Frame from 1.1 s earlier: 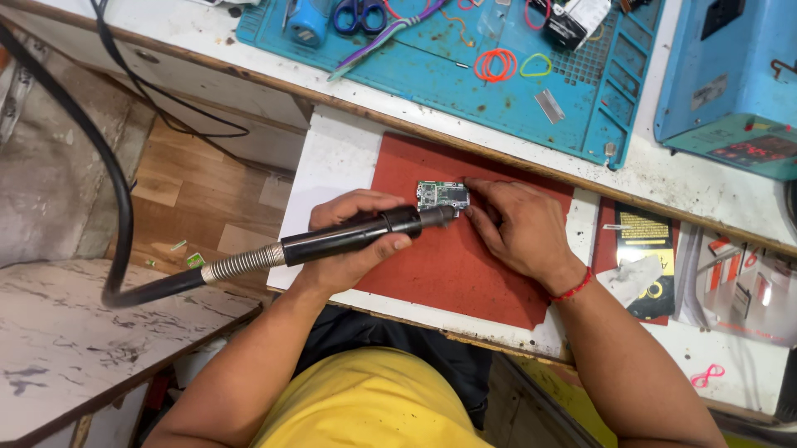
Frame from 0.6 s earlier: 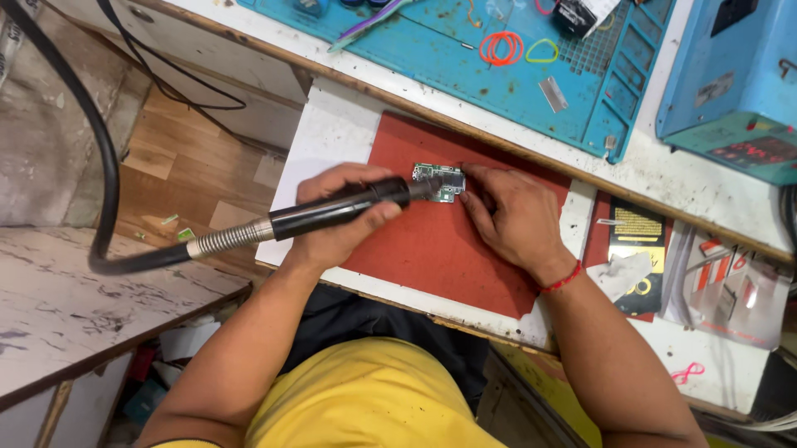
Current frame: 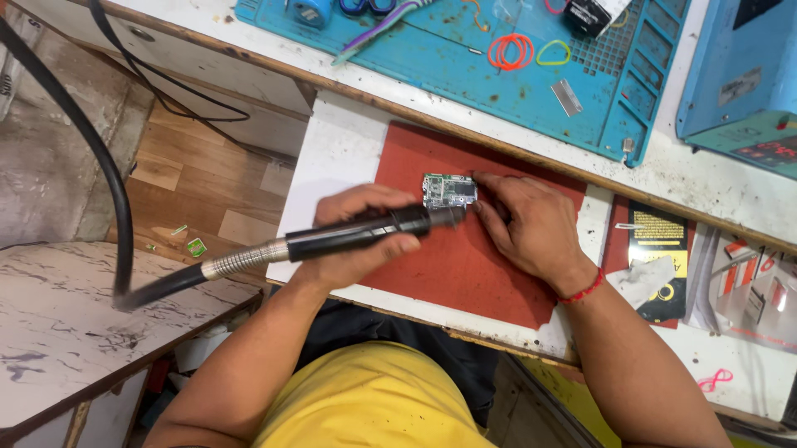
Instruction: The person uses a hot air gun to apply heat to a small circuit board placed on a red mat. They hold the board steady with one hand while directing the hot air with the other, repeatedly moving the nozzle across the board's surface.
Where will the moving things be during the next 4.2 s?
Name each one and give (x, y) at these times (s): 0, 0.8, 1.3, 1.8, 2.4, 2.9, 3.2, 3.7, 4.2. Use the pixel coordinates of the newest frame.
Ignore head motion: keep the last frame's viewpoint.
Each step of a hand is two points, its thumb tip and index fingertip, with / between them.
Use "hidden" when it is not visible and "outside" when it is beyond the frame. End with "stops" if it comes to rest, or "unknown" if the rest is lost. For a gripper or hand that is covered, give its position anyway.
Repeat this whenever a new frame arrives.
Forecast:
black hot air gun: (357, 233) (358, 237) (352, 231) (346, 232) (342, 223) (346, 228) (334, 219) (341, 225) (350, 233)
left hand: (412, 237)/(401, 197) (412, 247)/(404, 206) (407, 235)/(398, 199) (401, 232)/(391, 195) (400, 228)/(391, 192) (402, 233)/(391, 195) (394, 219)/(383, 186) (398, 230)/(390, 195) (406, 241)/(398, 203)

